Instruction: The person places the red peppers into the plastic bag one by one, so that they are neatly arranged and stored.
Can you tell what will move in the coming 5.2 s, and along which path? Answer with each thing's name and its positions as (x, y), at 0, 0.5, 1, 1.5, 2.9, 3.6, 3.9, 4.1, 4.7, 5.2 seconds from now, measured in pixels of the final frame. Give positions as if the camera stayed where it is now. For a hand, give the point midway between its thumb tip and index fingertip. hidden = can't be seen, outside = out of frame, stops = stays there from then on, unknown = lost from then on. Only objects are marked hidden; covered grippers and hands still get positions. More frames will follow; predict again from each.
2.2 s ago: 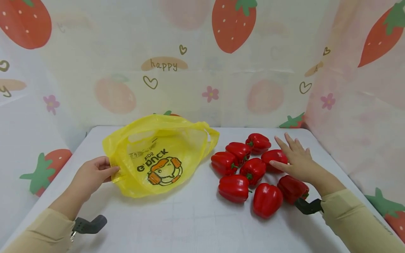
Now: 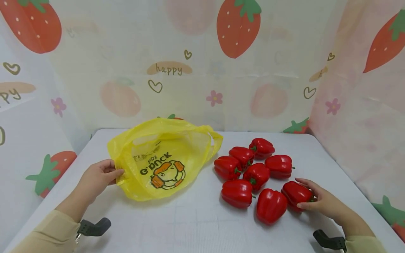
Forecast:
red bell pepper: (297, 195) (298, 194) (297, 192) (297, 191) (264, 157) (226, 150) (205, 153) (193, 152) (166, 151) (155, 157)
right hand: (287, 187) (288, 187) (289, 187) (289, 185) (259, 156) (223, 150) (204, 150) (193, 149) (167, 148) (156, 154)

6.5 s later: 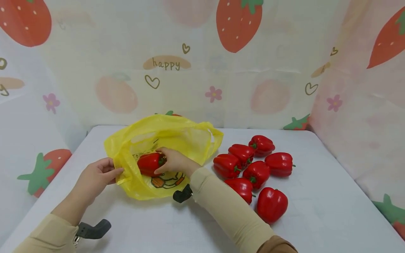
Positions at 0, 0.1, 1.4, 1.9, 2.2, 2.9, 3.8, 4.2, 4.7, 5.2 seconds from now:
red bell pepper: (272, 204) (272, 204) (272, 204) (272, 204) (272, 204) (272, 204) (272, 204) (277, 211) stops
right hand: (155, 159) (157, 158) (177, 149) (204, 148) (222, 150) (252, 164) (260, 185) (263, 191) (267, 194) (268, 195)

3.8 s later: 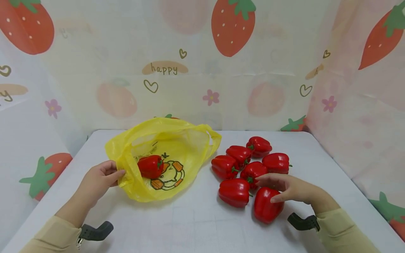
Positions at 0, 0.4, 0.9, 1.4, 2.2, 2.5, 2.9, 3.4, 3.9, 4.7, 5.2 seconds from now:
red bell pepper: (268, 204) (269, 205) (270, 207) (269, 206) (269, 202) (270, 193) (261, 180) (234, 163) (201, 154) (168, 157) (163, 164)
right hand: (257, 185) (260, 190) (264, 194) (265, 195) (266, 193) (266, 186) (259, 174) (233, 160) (203, 151) (172, 153) (168, 161)

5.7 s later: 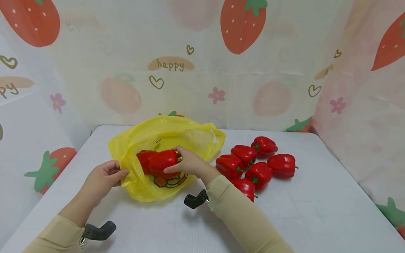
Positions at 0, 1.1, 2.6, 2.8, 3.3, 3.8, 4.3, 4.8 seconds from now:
red bell pepper: (164, 164) (160, 156) (146, 167) stops
right hand: (167, 158) (162, 150) (148, 162) (151, 161) (156, 156) (169, 147) (194, 141) (221, 141)

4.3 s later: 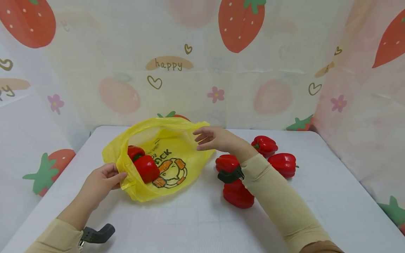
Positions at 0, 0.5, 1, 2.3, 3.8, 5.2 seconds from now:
red bell pepper: (259, 175) (259, 175) (259, 175) (258, 175) (260, 176) (246, 154)
right hand: (193, 141) (220, 141) (242, 148) (256, 164) (258, 169) (244, 150)

